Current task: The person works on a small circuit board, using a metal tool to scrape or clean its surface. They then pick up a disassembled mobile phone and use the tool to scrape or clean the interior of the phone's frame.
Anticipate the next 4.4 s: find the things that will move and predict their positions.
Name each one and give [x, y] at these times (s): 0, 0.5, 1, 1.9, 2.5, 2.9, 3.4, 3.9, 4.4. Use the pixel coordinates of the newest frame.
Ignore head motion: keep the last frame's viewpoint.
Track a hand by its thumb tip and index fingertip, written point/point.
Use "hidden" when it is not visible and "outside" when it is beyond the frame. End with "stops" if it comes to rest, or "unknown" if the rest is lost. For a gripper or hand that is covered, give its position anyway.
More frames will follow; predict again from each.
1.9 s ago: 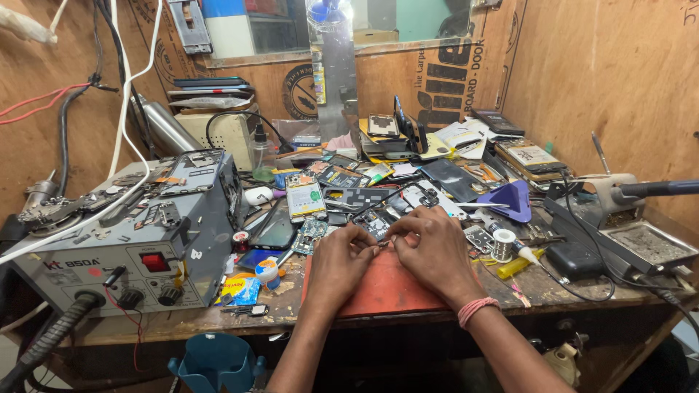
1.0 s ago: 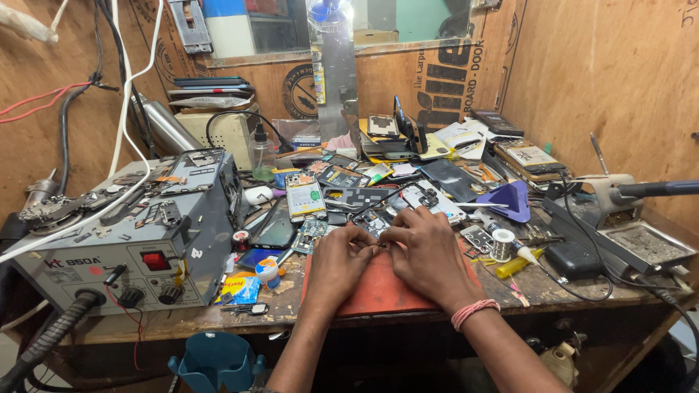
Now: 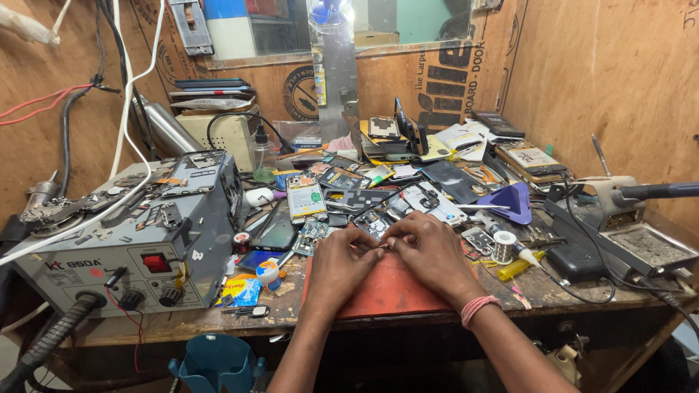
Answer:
left hand: [381, 252]/[374, 246] [376, 252]/[372, 245] [358, 240]/[367, 236] [373, 257]/[366, 250] [376, 256]/[372, 250] stops

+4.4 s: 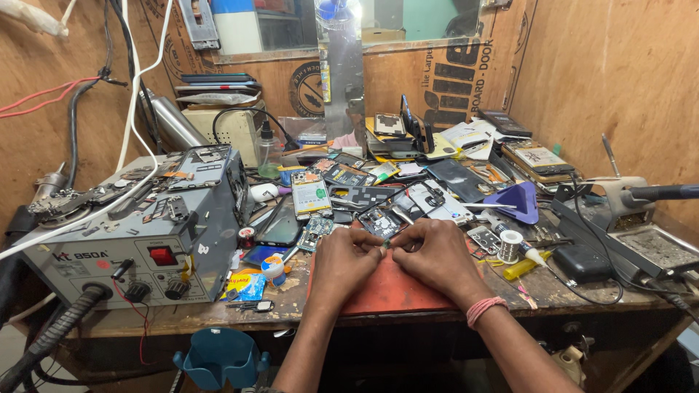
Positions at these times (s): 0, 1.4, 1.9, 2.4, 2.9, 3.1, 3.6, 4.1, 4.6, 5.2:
right hand: [396, 253]/[394, 243] [399, 244]/[397, 238] [402, 241]/[400, 237] [403, 238]/[400, 237] [400, 238]/[399, 239] [403, 237]/[402, 237] [402, 238]/[401, 236] [402, 238]/[401, 234] [399, 246]/[400, 241] [399, 247]/[398, 243]

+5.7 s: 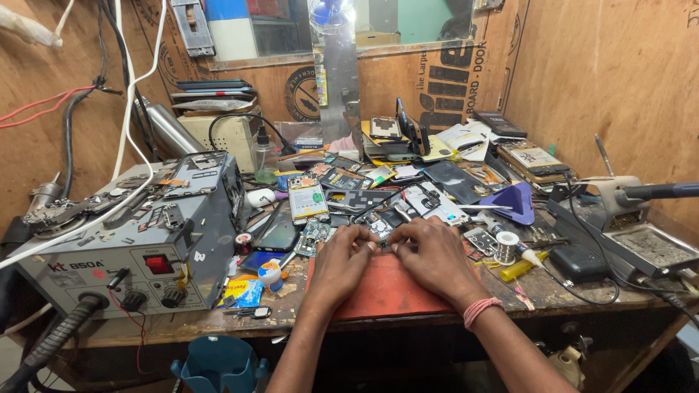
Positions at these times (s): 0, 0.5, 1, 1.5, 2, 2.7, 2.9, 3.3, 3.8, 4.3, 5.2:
left hand: [373, 247]/[371, 243] [370, 238]/[368, 234] [388, 249]/[377, 218] [379, 236]/[376, 228] [368, 236]/[369, 227] [344, 223]/[344, 224] [329, 217]/[331, 223] [359, 237]/[355, 234] [257, 250]/[256, 243] [348, 222]/[347, 213] [366, 227]/[366, 217]

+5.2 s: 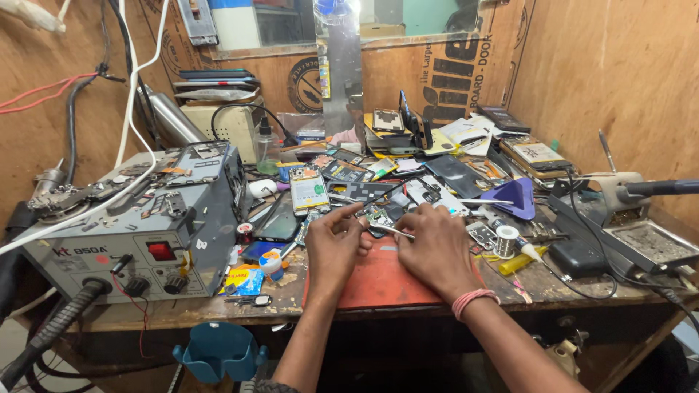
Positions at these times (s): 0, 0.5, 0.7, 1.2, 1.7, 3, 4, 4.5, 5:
small green circuit board: hidden hidden [388, 251] [388, 251] [383, 245] stops
slim metal scraping tool: [394, 231] [428, 196] [421, 202] [405, 197] [406, 208] [405, 213] stops
left hand: [364, 217]/[365, 207] [371, 232]/[370, 222] [370, 231]/[369, 220] [374, 223]/[366, 231] [382, 246]/[376, 242] [380, 232]/[378, 225] [376, 229]/[377, 231] [372, 224]/[372, 223] [370, 218]/[365, 220]
right hand: [401, 233]/[400, 228] [429, 194]/[433, 195] [421, 196]/[422, 199] [416, 203]/[415, 209] [410, 227]/[408, 223] [392, 228]/[394, 230] stops

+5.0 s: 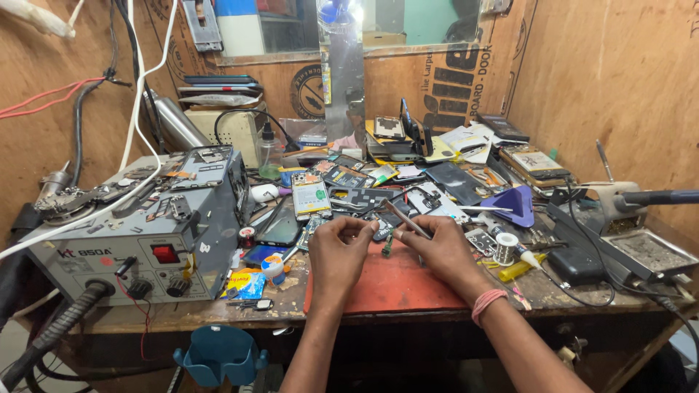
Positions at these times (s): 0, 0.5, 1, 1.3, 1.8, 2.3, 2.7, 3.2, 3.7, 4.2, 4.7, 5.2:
small green circuit board: [388, 247] [387, 242] [387, 243] [386, 242] [388, 237] [394, 235] [387, 238] [383, 232] [385, 226] [385, 227] [384, 231] [383, 239]
slim metal scraping tool: [408, 221] [405, 219] [406, 219] [405, 219] [409, 214] [419, 207] [422, 215] stops
left hand: [376, 223]/[370, 225] [257, 220]/[261, 219] [240, 218]/[245, 217] [242, 224]/[244, 221] [367, 219]/[365, 210] [389, 242]/[384, 233] [384, 240]/[383, 232] [376, 236]/[378, 231] [377, 236]/[376, 227] [376, 237]/[375, 227] [377, 238]/[373, 234] [380, 245]/[371, 242]
right hand: [396, 233]/[398, 239] [396, 230]/[402, 238] [395, 230]/[401, 240] [395, 230]/[400, 239] [398, 227]/[398, 233] [419, 204]/[411, 225] [409, 213]/[403, 223] [405, 214]/[398, 218] [399, 218]/[392, 221] [400, 223]/[394, 226] [398, 221]/[397, 223] [399, 222]/[399, 223]

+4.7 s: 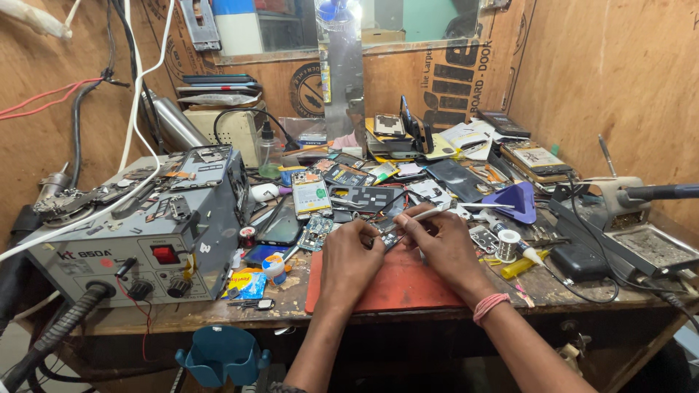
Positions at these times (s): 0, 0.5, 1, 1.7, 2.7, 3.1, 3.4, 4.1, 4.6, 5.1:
left hand: [379, 238]/[374, 234] [382, 245]/[373, 242] [384, 246]/[375, 245] [383, 247]/[375, 244] [382, 243]/[374, 231] [379, 229]/[373, 226] [381, 232]/[375, 218] [375, 226]/[374, 228] stops

